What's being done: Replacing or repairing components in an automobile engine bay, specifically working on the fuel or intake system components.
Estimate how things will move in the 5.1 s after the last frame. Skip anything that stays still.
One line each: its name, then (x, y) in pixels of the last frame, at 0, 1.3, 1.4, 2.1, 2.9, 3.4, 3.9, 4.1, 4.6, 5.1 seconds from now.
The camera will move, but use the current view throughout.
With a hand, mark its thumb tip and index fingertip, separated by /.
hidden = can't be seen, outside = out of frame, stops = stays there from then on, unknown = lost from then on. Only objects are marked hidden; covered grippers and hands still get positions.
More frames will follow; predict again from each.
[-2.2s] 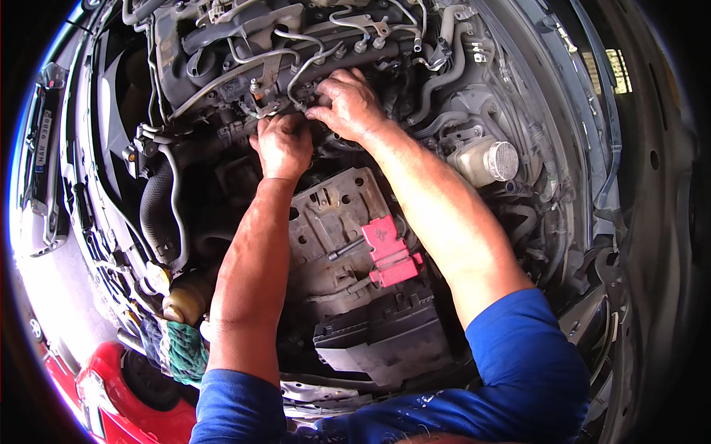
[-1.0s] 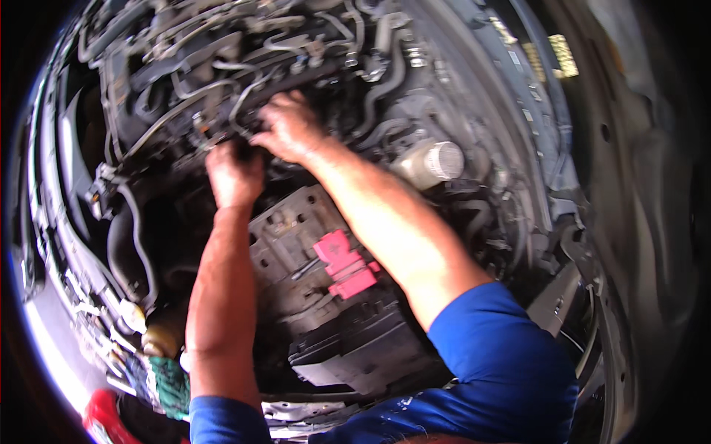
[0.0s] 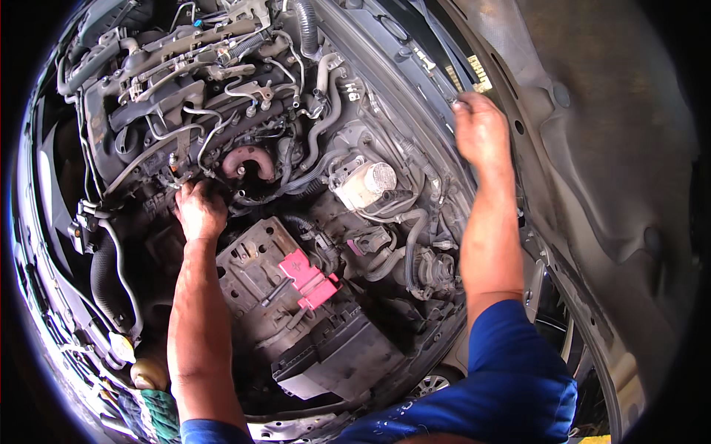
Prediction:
small steel bolt: (457, 104) (459, 107) (454, 109) (466, 106) (248, 203) hidden hidden hidden hidden hidden
left hand: (213, 189)/(205, 183) (215, 190)/(209, 182) (212, 192)/(207, 184) (213, 190)/(209, 181) (222, 245)/(233, 236) (240, 209)/(244, 200) (239, 209)/(242, 195) (241, 205)/(245, 193) (237, 201)/(251, 191) (234, 201)/(250, 189)
right hand: (457, 102)/(461, 94) (466, 109)/(468, 105) (462, 109)/(463, 105) (465, 105)/(472, 103) (249, 196)/(244, 198) (244, 192)/(241, 189) (239, 186)/(237, 185) stops

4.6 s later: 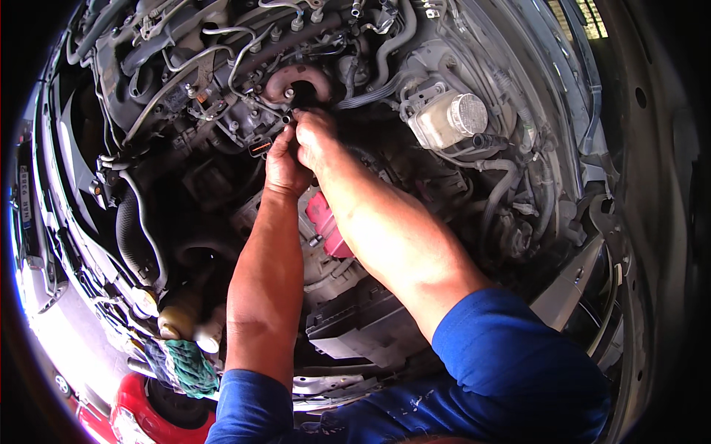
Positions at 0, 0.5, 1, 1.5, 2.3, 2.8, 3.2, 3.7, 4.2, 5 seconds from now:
small steel bolt: hidden hidden hidden hidden hidden hidden hidden hidden (297, 203) (280, 188)
left hand: (288, 128)/(306, 116) (284, 127)/(305, 113) (285, 127)/(307, 115) (285, 127)/(308, 116) (278, 132)/(301, 123) (276, 133)/(300, 122) (273, 154)/(298, 144) (272, 196)/(268, 182) (303, 208)/(293, 191) (280, 193)/(286, 175)
right hand: (293, 109)/(294, 107) (291, 109)/(291, 108) (292, 109)/(292, 108) (296, 105)/(293, 110) (294, 103)/(285, 115) (294, 105)/(282, 119) (286, 96)/(286, 106) (562, 51)/(561, 46) (567, 49)/(563, 47) (288, 185)/(287, 180)

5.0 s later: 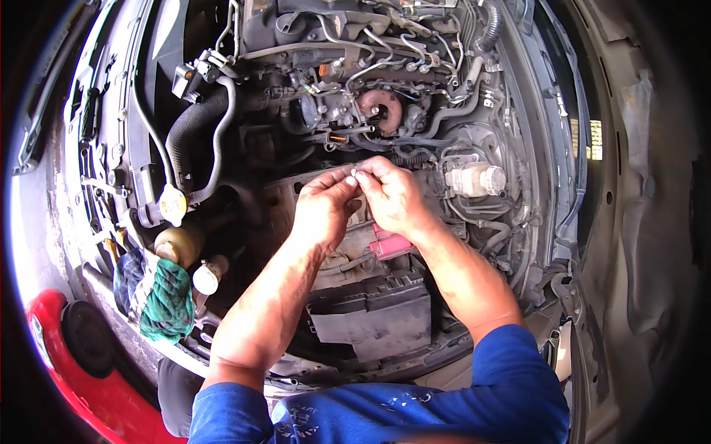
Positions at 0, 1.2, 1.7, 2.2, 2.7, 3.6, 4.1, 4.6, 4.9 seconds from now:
left hand: (352, 177)/(359, 166) (309, 132)/(312, 132) (308, 134)/(305, 130) (305, 135)/(310, 130) (300, 142)/(302, 141) (314, 136)/(306, 136) (309, 134)/(298, 132) (307, 133)/(297, 132) (316, 133)/(302, 129)
right hand: (364, 173)/(363, 170) (351, 129)/(356, 128) (349, 129)/(355, 128) (349, 129)/(354, 127) (347, 128)/(352, 124) (354, 127)/(359, 123) stops

